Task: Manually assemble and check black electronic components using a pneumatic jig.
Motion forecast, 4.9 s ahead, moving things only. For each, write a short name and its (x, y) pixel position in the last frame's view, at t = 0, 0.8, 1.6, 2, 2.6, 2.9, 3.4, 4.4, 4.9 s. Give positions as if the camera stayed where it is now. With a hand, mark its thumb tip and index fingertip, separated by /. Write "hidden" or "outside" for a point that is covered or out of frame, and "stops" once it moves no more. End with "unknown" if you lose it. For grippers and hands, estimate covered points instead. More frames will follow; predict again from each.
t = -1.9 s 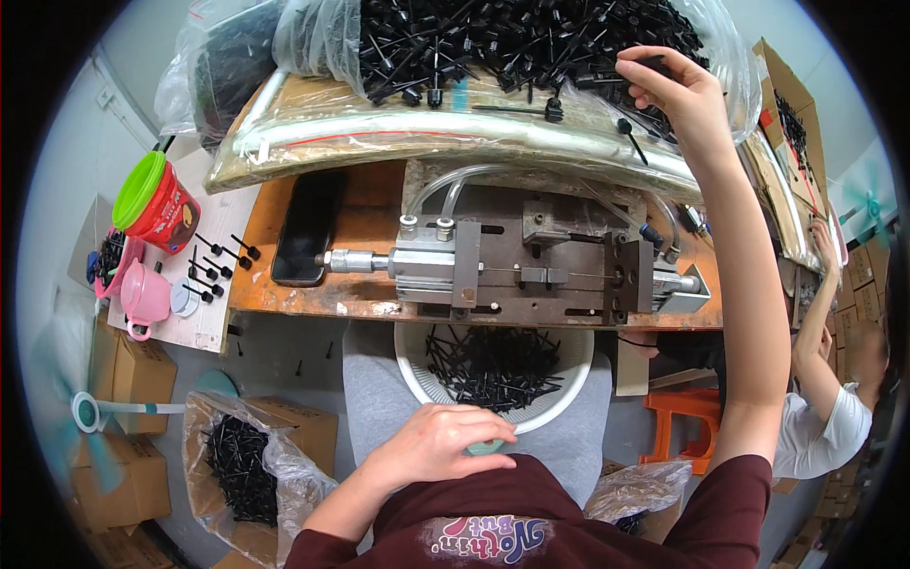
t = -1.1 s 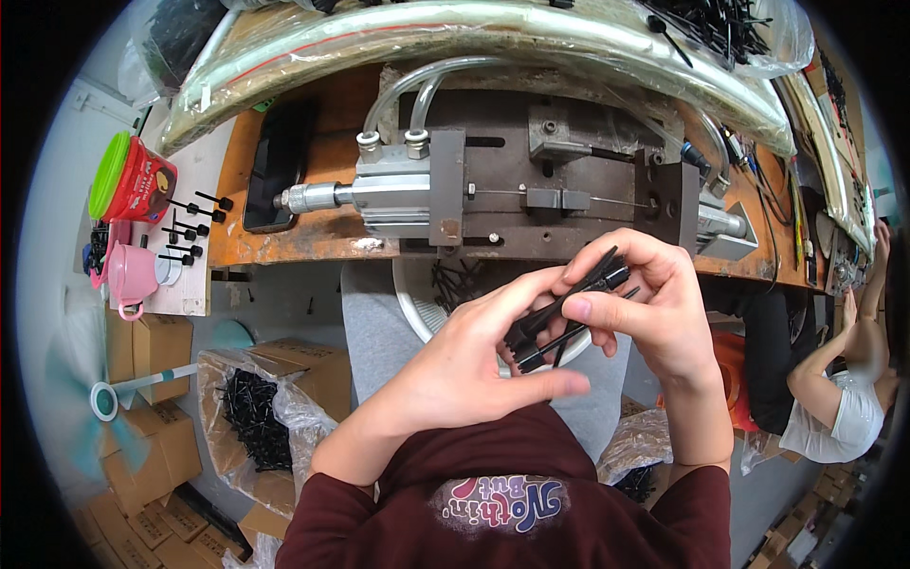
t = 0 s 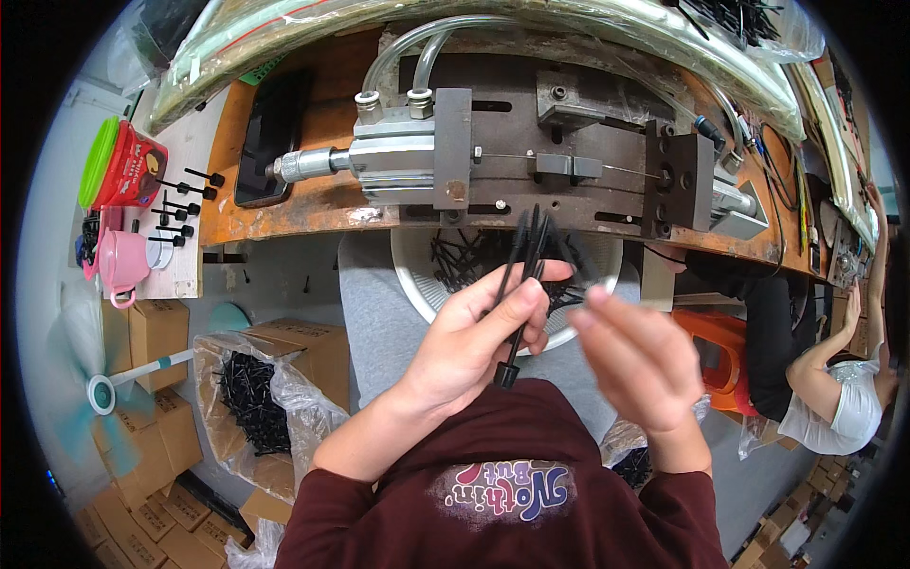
bunch of black capped pins: (523, 292) (492, 291) (504, 276) (493, 273) (473, 257) (483, 246) (468, 263) stops
black capped pin: (580, 270) (570, 204) (570, 188) hidden hidden hidden hidden hidden hidden
black capped pin: hidden hidden hidden hidden hidden (590, 234) (566, 172) hidden hidden
left hand: (537, 283)/(560, 271) (512, 295)/(524, 301) (527, 279)/(539, 287) (506, 269)/(536, 280) (490, 255)/(514, 260) (499, 255)/(522, 265) (479, 265)/(511, 262) (469, 265)/(509, 267) (491, 256)/(523, 266)
right hand: (588, 340)/(589, 308) (566, 272)/(572, 244) (547, 366)/(554, 320) (578, 266)/(581, 236) (547, 354)/(557, 305) (577, 309)/(586, 274) (574, 257)/(576, 230) (574, 255)/(570, 222) (538, 332)/(534, 300)

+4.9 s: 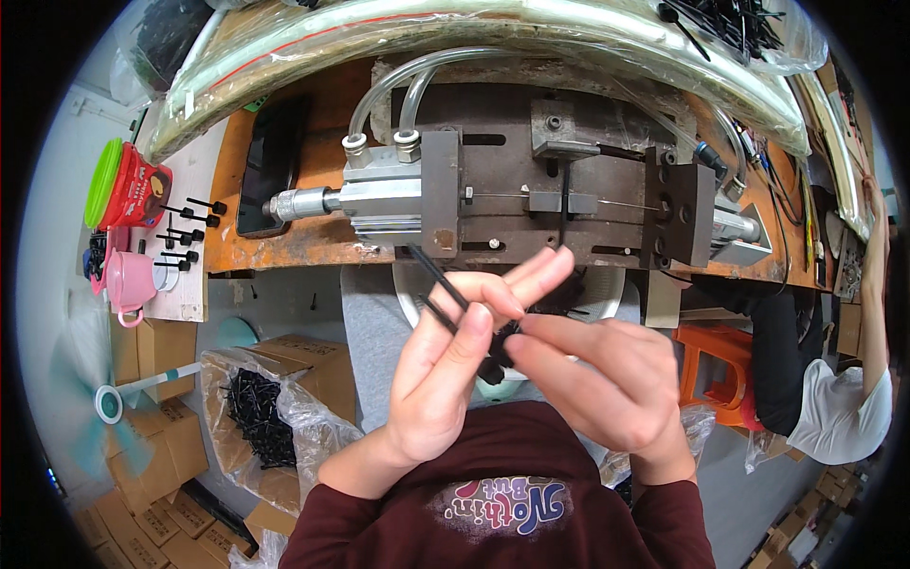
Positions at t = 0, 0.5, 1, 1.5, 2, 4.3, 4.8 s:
black capped pin: hidden (568, 266) (566, 199) (560, 227) hidden hidden hidden
black capped pin: hidden (465, 312) (451, 306) (509, 236) (561, 201) hidden hidden
black capped pin: (684, 31) (684, 31) (684, 31) (684, 31) outside hidden hidden
bunch of black capped pins: hidden hidden hidden hidden hidden (583, 4) outside
left hand: (482, 305)/(515, 311) (486, 297)/(524, 259) (508, 377)/(494, 252) (523, 338)/(521, 296) (554, 289)/(557, 263) (554, 306)/(564, 281) (559, 289)/(563, 259)
right hand: (533, 371)/(526, 343) (566, 333)/(573, 304) (578, 301)/(572, 267) (688, 37)/(729, 42) (713, 26)/(710, 8) outside outside

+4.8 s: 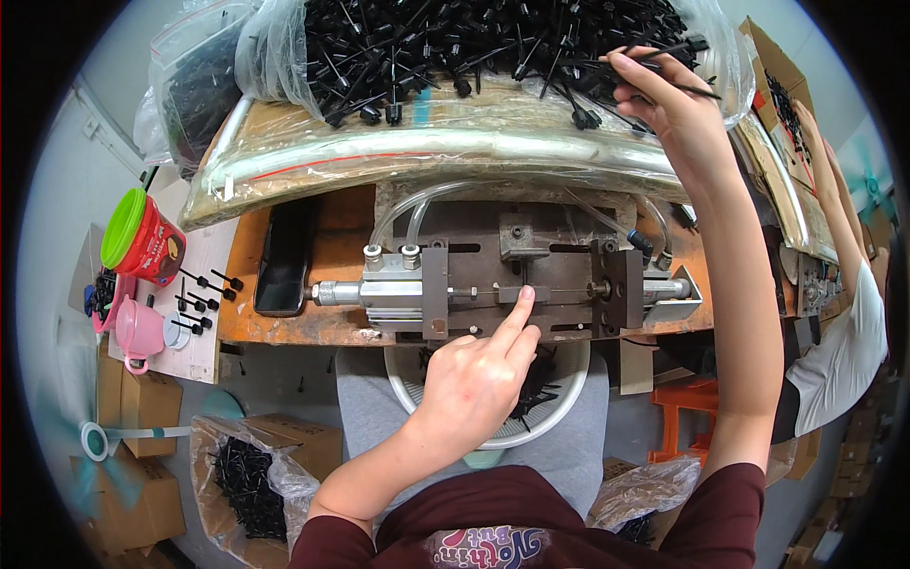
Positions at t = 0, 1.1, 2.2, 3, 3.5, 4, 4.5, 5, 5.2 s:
bunch of black capped pins: (657, 74) (662, 315) (639, 364) (649, 374) (595, 360) (628, 364) (600, 369) (628, 365) (629, 392)
black capped pin: hidden hidden (524, 430) (525, 290) (524, 313) hidden hidden hidden hidden
black capped pin: hidden hidden hidden hidden (577, 418) (526, 299) (525, 312) hidden hidden
left hand: (525, 360)/(526, 336) (480, 403)/(474, 398) (503, 479)/(514, 459) (524, 361)/(528, 337) (564, 462)/(578, 419) (525, 370)/(528, 344) (564, 418)/(561, 375) (523, 375)/(531, 345) (523, 361)/(526, 336)
right hand: (622, 64)/(614, 60) (664, 319)/(656, 288) (624, 367)/(633, 347) (617, 373)/(636, 360) (590, 359)/(587, 339) (604, 356)/(617, 344) (589, 380)/(592, 348) (592, 379)/(622, 350) (614, 414)/(636, 360)

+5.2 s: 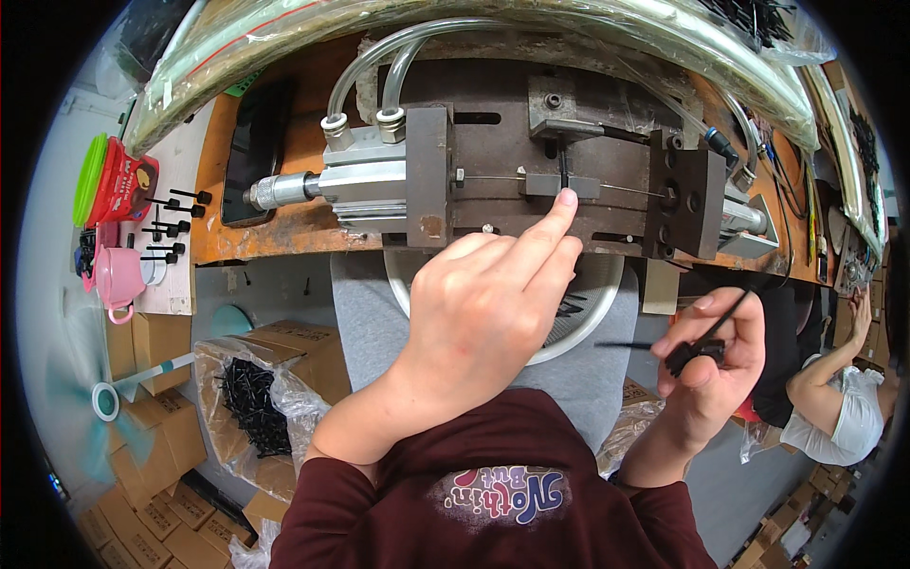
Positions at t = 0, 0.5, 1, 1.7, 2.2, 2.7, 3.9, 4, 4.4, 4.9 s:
black capped pin: (564, 188) (561, 212) hidden hidden hidden hidden hidden hidden hidden hidden
black capped pin: hidden (609, 292) (564, 187) (547, 311) hidden hidden hidden hidden hidden hidden
black capped pin: hidden (637, 347) (693, 305) (577, 227) (560, 186) hidden hidden hidden hidden hidden
black capped pin: hidden hidden hidden hidden hidden hidden (564, 239) (558, 254) (566, 225) (557, 182)
black capped pin: hidden hidden hidden hidden hidden hidden (517, 240) (520, 258) (459, 282) (543, 270)
left hand: (553, 278)/(561, 246) (590, 391)/(613, 345) (556, 283)/(563, 249) (542, 385)/(542, 351) outside outside/(456, 561) (525, 250)/(573, 210) (539, 264)/(589, 255) (503, 321)/(523, 263) (496, 365)/(519, 285)
right hand: (670, 379)/(700, 303) (570, 370)/(621, 298) (756, 355)/(702, 290) (572, 298)/(582, 267) (563, 282)/(565, 257) outside (544, 347)/(561, 304) (535, 360)/(545, 329) (560, 299)/(568, 266) (555, 278)/(559, 250)

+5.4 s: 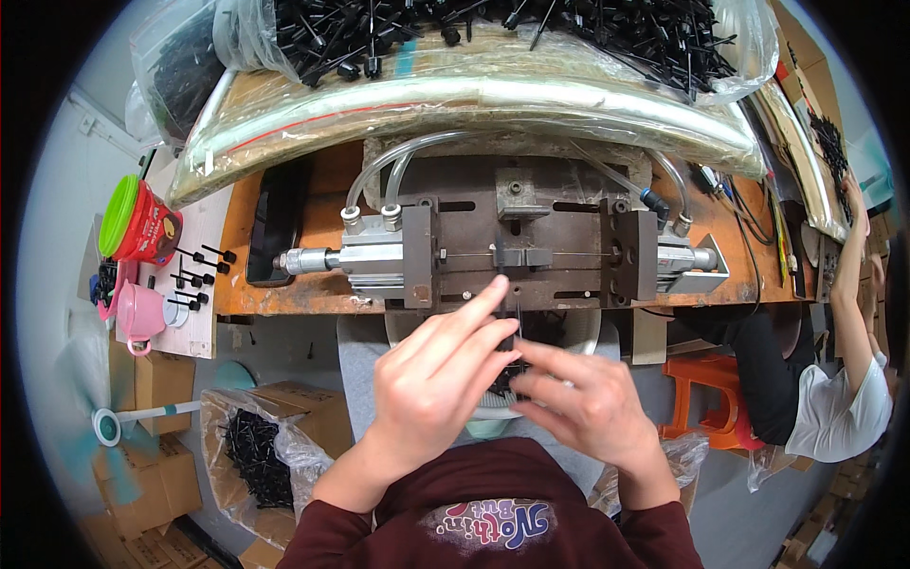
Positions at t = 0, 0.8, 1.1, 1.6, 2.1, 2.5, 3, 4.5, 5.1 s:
black capped pin: (502, 284) (522, 250) (522, 429) hidden hidden hidden hidden hidden hidden
bunch of black capped pins: hidden hidden hidden hidden hidden hidden hidden (600, 28) (685, 2)
left hand: (501, 356)/(505, 325) (522, 331)/(518, 307) (523, 452)/(526, 426) (518, 449)/(534, 367) (517, 443)/(532, 370) (513, 433)/(527, 370) (514, 427)/(529, 376) (501, 425)/(514, 390) (511, 413)/(527, 386)
right hand: (524, 407)/(527, 385) (499, 407)/(507, 399) (612, 351)/(623, 350) (609, 20)/outside (561, 34)/outside (561, 42)/outside (620, 73)/(581, 29) (578, 13)/(579, 14) outside

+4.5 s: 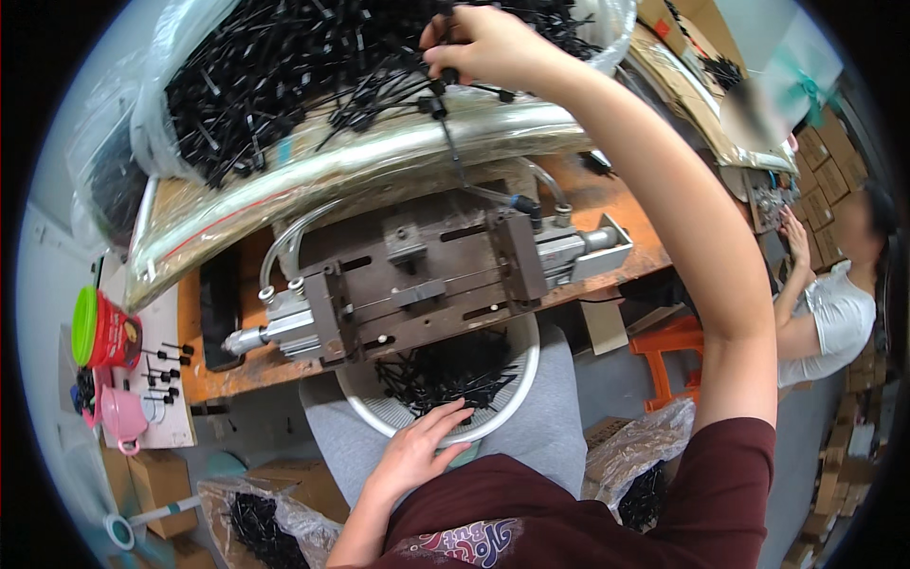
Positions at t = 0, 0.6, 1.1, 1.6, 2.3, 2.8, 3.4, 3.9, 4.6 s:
bunch of black capped pins: (446, 60) (501, 6) (520, 331) (538, 357) (518, 355) (535, 346) (528, 367) (567, 336) (538, 401)
black capped pin: hidden hidden (459, 404) (424, 294) (424, 308) hidden hidden hidden hidden
black capped pin: hidden hidden hidden hidden hidden (418, 293) (421, 315) hidden hidden
black capped pin: hidden hidden hidden hidden hidden hidden (465, 413) (426, 300) (424, 307)
left hand: (467, 447)/(468, 412) (461, 433)/(465, 405) (470, 453)/(458, 408) (446, 360)/(440, 337) (489, 426)/(493, 389) (447, 358)/(440, 337) (477, 440)/(477, 404) (447, 364)/(441, 341) (456, 386)/(450, 342)
right hand: (422, 53)/(426, 52) outside (498, 336)/(495, 338) (524, 367)/(521, 364) (489, 361)/(495, 373) (549, 335)/(533, 334) (549, 331)/(529, 360) (559, 351)/(552, 325) (508, 413)/(497, 388)

